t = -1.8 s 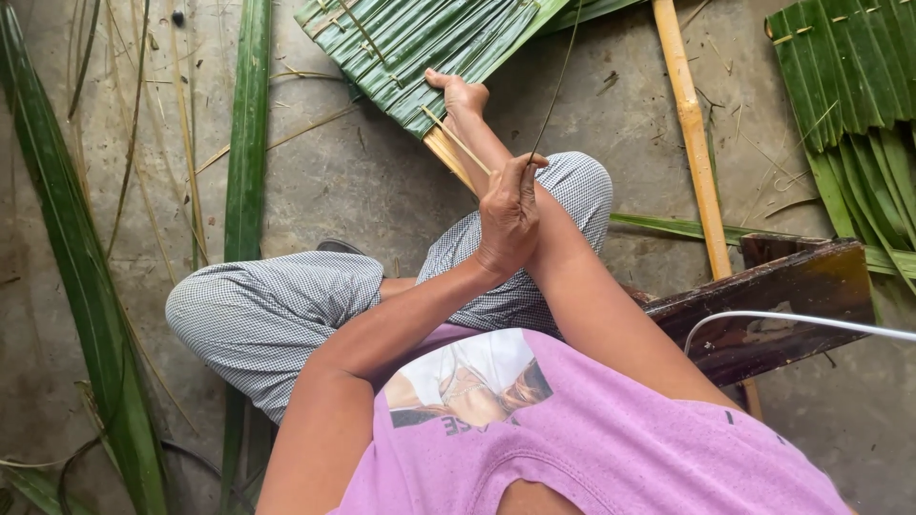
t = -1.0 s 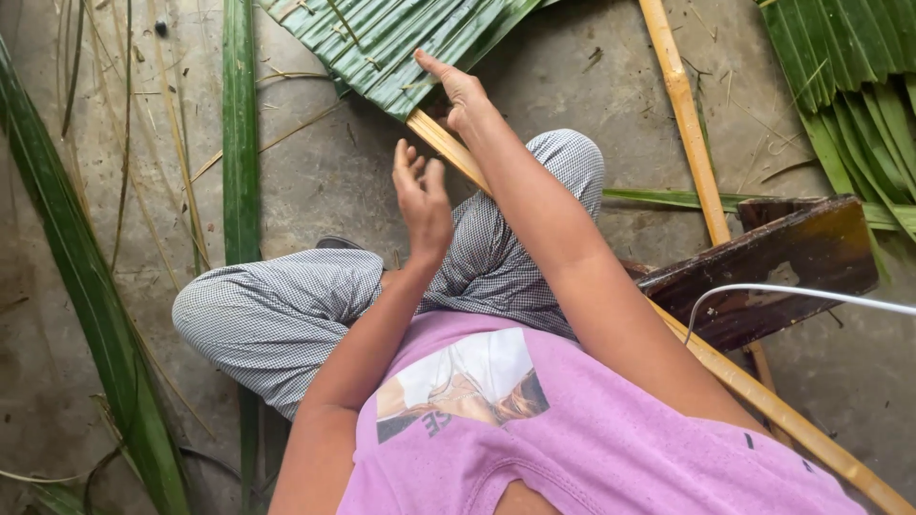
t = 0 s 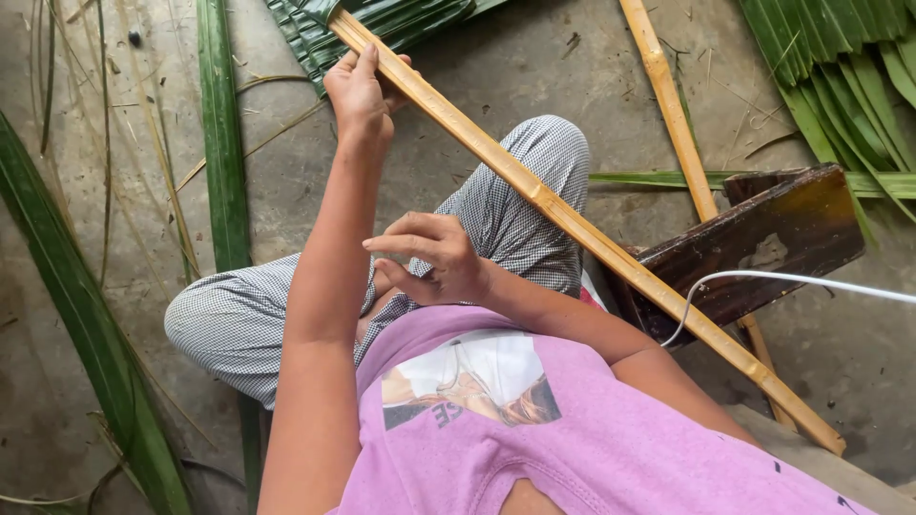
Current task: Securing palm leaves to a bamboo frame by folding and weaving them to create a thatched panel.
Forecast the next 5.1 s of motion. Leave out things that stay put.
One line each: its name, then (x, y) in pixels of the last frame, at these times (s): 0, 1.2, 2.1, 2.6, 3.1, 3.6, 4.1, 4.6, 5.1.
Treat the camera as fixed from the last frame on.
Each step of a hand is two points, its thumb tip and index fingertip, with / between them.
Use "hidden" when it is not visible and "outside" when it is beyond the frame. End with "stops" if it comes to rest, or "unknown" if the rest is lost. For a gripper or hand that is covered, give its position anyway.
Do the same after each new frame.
bamboo slat with thatched leaf panel: (346, 29) (378, 58) stops
stack of long green palm leaves: (79, 293) (79, 293) (76, 326) (74, 302) (133, 278) (163, 310) (164, 261) stops
long green palm leaf: (226, 193) (226, 193) (226, 193) (226, 193) (226, 193) (226, 193) (226, 193) (226, 193) (190, 185)
left hand: (367, 47)/(380, 48) (185, 210)/(190, 210) (115, 347)/(90, 336) (108, 382)/(99, 362) (145, 365)/(139, 341) (164, 388)/(161, 367) (162, 304)/(136, 276) (273, 197)/(230, 170) (219, 202)/(206, 177)
right hand: (382, 261)/(369, 247) (367, 179)/(365, 175) (367, 169)/(363, 171) (365, 168)/(361, 170) (363, 171)/(360, 173) (362, 173)/(359, 174) (363, 172)/(360, 174) (363, 168)/(359, 163) (361, 167)/(357, 163)

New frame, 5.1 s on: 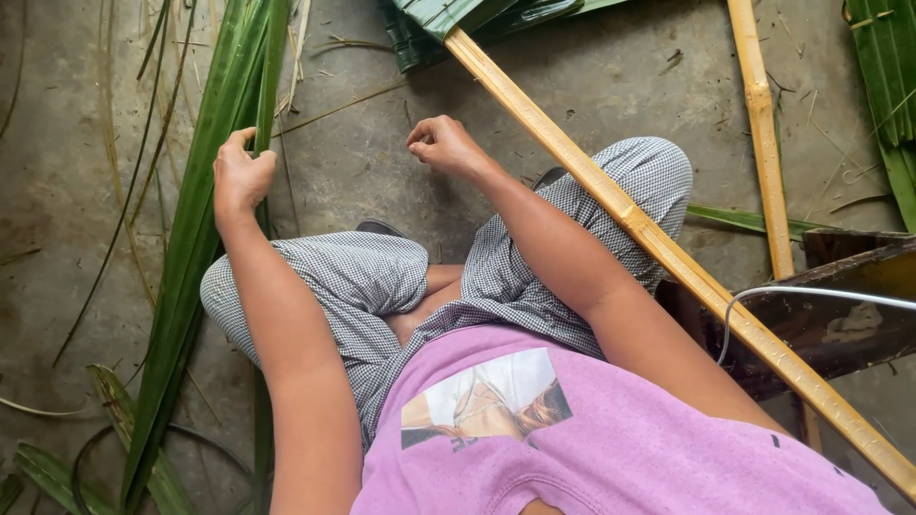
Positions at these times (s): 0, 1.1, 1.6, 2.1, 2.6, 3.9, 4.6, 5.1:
stack of long green palm leaves: (196, 215) (196, 215) (184, 257) (176, 263) (214, 240) stops
long green palm leaf: (263, 136) (229, 192) (268, 204) (268, 204) (268, 204) (268, 204) (271, 192) (240, 190)
left hand: (268, 160)/(259, 134) (233, 231)/(211, 182) (234, 180)/(199, 164) (194, 151)/(178, 150) (220, 150)/(206, 143) (257, 138)/(249, 137) (255, 143)/(252, 137) (224, 157)/(218, 141)

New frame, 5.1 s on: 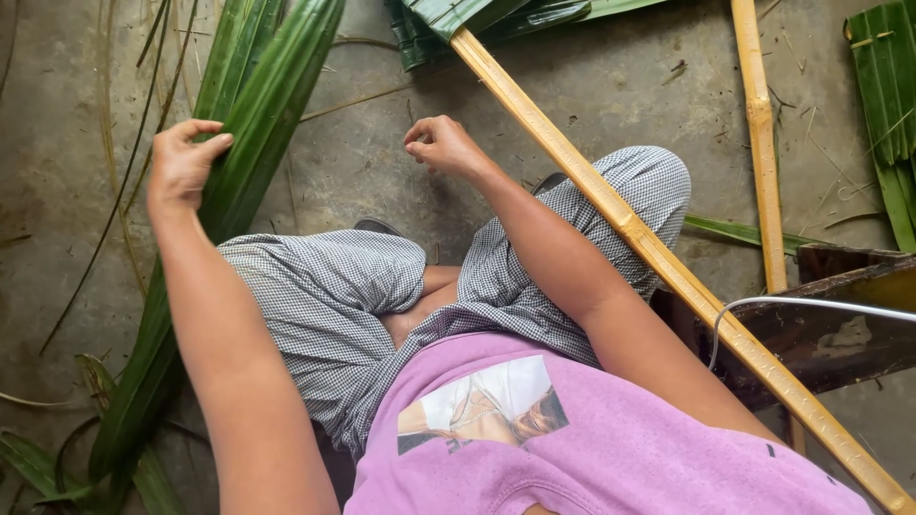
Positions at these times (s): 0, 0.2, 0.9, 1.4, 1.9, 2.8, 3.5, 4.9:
long green palm leaf: (243, 179) (201, 194) (333, 129) (353, 101) (357, 104) (359, 105) (377, 85) (373, 146)
left hand: (228, 144)/(222, 128) (180, 162)/(176, 145) (324, 94)/(328, 77) (341, 69)/(348, 48) (354, 66)/(364, 45) (355, 69)/(361, 45) (380, 56)/(372, 15) (450, 121)/(443, 61)
right hand: (411, 149)/(408, 149) (404, 153)/(400, 152) (402, 114)/(385, 115) (428, 77)/(417, 87) (425, 77)/(415, 84) (430, 64)/(420, 82) (453, 46)/(448, 60) (504, 29)/(499, 34)

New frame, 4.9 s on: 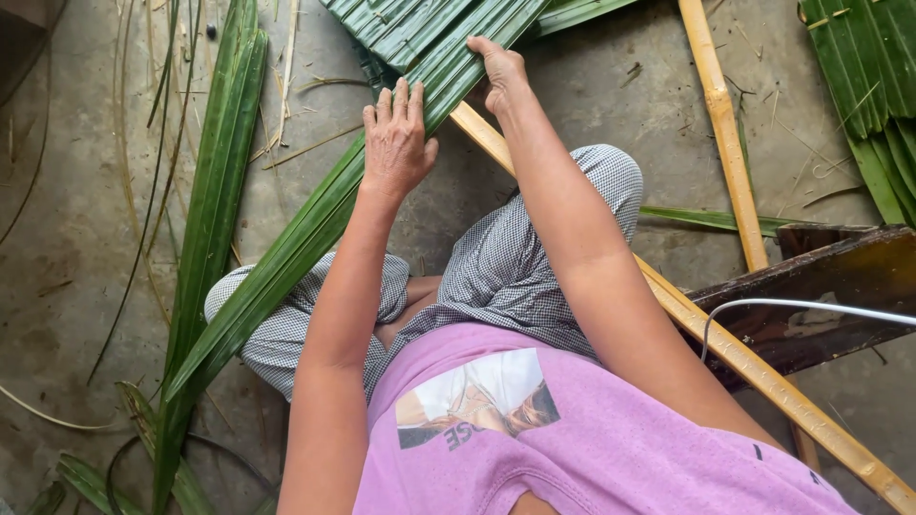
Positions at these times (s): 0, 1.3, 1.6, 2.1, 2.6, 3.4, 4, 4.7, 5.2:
bamboo slat with thatched leaf panel: (462, 114) (462, 114) (462, 114) (462, 114) (456, 111) (453, 110) (446, 108) (447, 97) (441, 96)
long green palm leaf: (351, 179) (443, 90) (452, 85) (450, 74) (454, 66) (466, 51) (459, 54) stops
left hand: (429, 140)/(414, 82) (433, 77)/(424, 111) (434, 70)/(427, 104) (425, 64)/(431, 64) (425, 58)/(431, 56) (431, 62)/(434, 63) (422, 65)/(423, 63) (424, 59)/(428, 59) (418, 58)/(419, 50)
right hand: (474, 39)/(470, 44) (454, 57)/(461, 59) (452, 59)/(453, 56) (452, 50)/(466, 62) (465, 39)/(460, 95) (490, 2)/(492, 21) (486, 27)/(484, 27) (491, 1)/(492, 6) (489, 9)/(491, 7)

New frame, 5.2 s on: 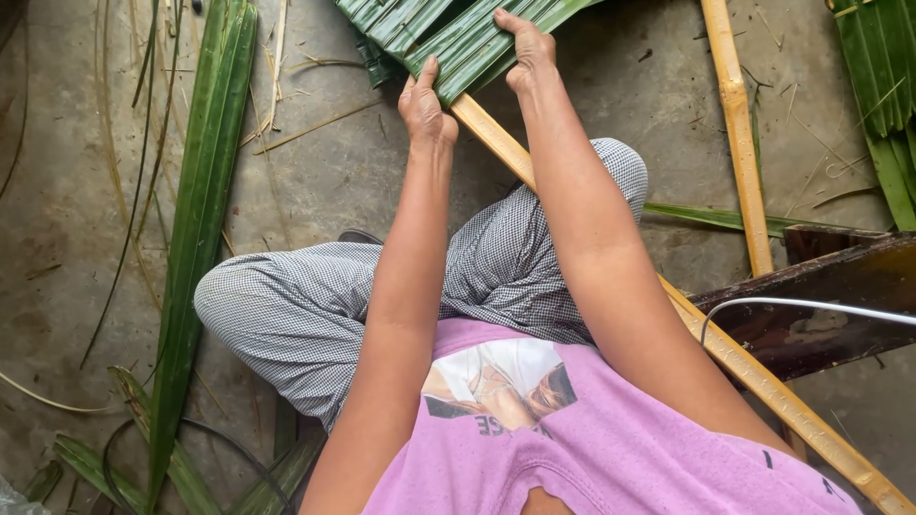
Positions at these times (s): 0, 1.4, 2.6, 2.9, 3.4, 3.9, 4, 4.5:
bamboo slat with thatched leaf panel: (462, 106) (459, 102) (451, 104) (448, 101) (443, 96) (448, 107) stops
left hand: (429, 59)/(429, 52) (434, 110)/(478, 94) (422, 110)/(480, 117) (420, 107)/(482, 98) (418, 105)/(481, 93) (399, 71)/(425, 77) (402, 54)/(419, 65) (411, 51)/(416, 56)
right hand: (502, 14)/(503, 12) (511, 23)/(517, 25) (503, 22)/(507, 24) (502, 17)/(505, 21) (500, 4)/(500, 10) (492, 12)/(496, 7) (488, 11)/(491, 7) (484, 9)/(489, 12)

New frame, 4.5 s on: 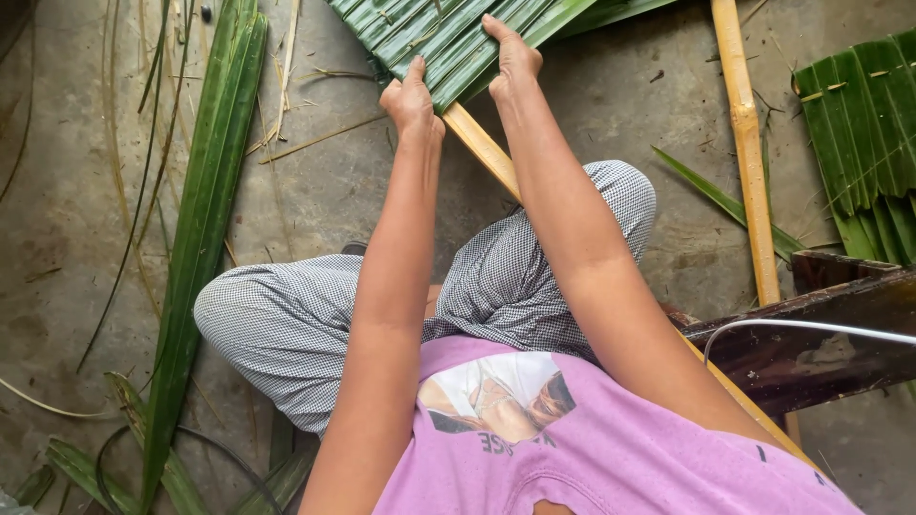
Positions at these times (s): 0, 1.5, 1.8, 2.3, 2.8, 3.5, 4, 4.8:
bamboo slat with thatched leaf panel: (454, 116) (452, 120) (453, 120) (451, 119) (452, 120) (452, 119) (454, 118) (447, 96)
long green palm leaf: (462, 64) (505, 41) (503, 44) (502, 43) (499, 43) (497, 43) (499, 40) (445, 60)
thin flexible stitching strip: hidden hidden (390, 34) (422, 46) (512, 106) (491, 76) (489, 341) (564, 177)
right hand: (489, 21)/(494, 25) (462, 52)/(461, 60) (461, 51)/(460, 57) (460, 52)/(458, 56) (461, 52)/(459, 57) (460, 51)/(460, 54) (462, 51)/(460, 52) (449, 23)/(443, 21)

